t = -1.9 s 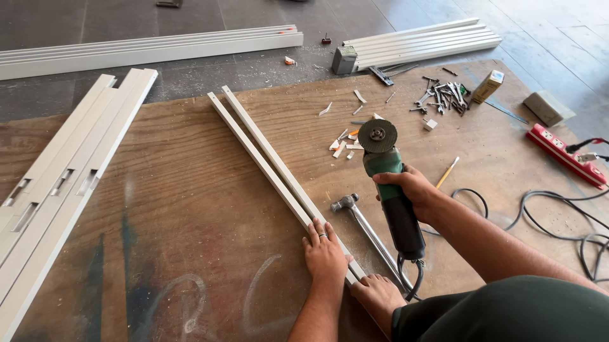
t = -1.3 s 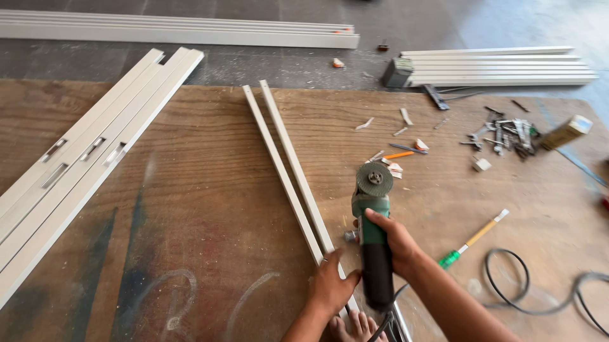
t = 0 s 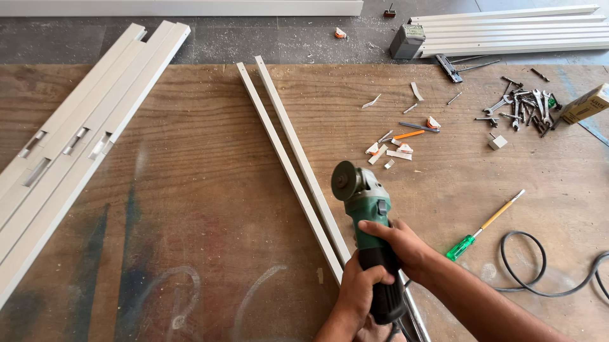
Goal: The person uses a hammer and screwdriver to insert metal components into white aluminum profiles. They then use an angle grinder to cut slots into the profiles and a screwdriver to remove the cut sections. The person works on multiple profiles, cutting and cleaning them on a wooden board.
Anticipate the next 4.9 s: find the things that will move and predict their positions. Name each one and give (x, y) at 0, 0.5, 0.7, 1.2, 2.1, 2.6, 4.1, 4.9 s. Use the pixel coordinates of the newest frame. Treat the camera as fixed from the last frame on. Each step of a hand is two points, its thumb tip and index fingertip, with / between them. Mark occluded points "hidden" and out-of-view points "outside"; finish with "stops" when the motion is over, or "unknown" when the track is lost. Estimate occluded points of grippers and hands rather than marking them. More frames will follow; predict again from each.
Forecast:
green and black angle grinder: (371, 237) (359, 223) (355, 223) (352, 223) (352, 224) (350, 224) (353, 223) (359, 217)
left hand: (388, 274)/(385, 258) (358, 229)/(342, 218) (356, 226)/(347, 213) (353, 224)/(345, 214) (352, 224)/(343, 216) (352, 226)/(342, 216) (352, 224)/(343, 217) (360, 217)/(347, 208)
right hand: (364, 222)/(366, 229) (341, 210)/(352, 216) (336, 212)/(348, 219) (333, 213)/(345, 221) (332, 215)/(346, 221) (331, 216)/(347, 220) (333, 215)/(349, 219) (339, 208)/(353, 214)

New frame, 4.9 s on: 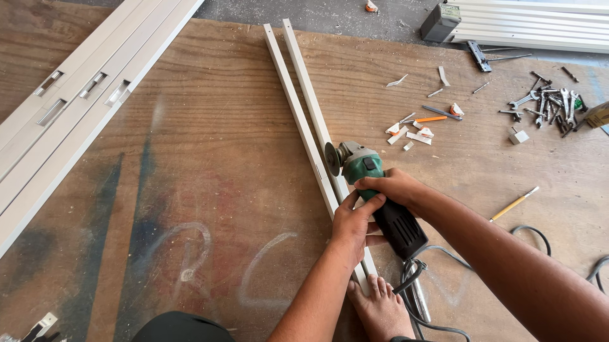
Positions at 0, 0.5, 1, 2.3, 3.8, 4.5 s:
green and black angle grinder: (379, 197) (377, 196) (377, 196) (376, 195) (387, 187) (386, 187)
left hand: (382, 196)/(367, 186) (380, 195)/(365, 187) (379, 195)/(364, 187) (377, 193)/(366, 187) (388, 184)/(379, 180) (387, 184)/(376, 182)
right hand: (359, 186)/(371, 194) (357, 186)/(369, 194) (356, 186)/(371, 194) (354, 185)/(369, 191) (365, 300)/(354, 280) (365, 302)/(354, 279)

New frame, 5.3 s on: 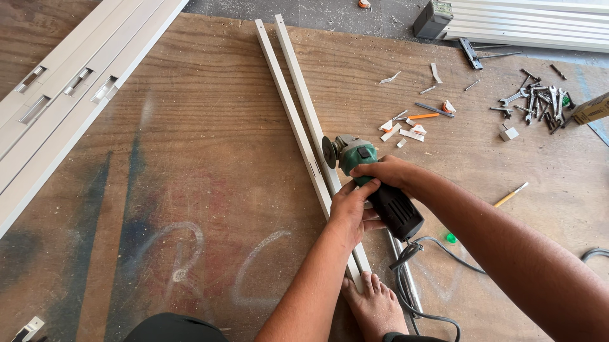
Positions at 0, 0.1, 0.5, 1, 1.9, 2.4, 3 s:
right hand: (360, 302)/(344, 278) (359, 302)/(344, 278) (359, 301)/(344, 278) (359, 301)/(345, 277) (362, 172)/(375, 181) stops

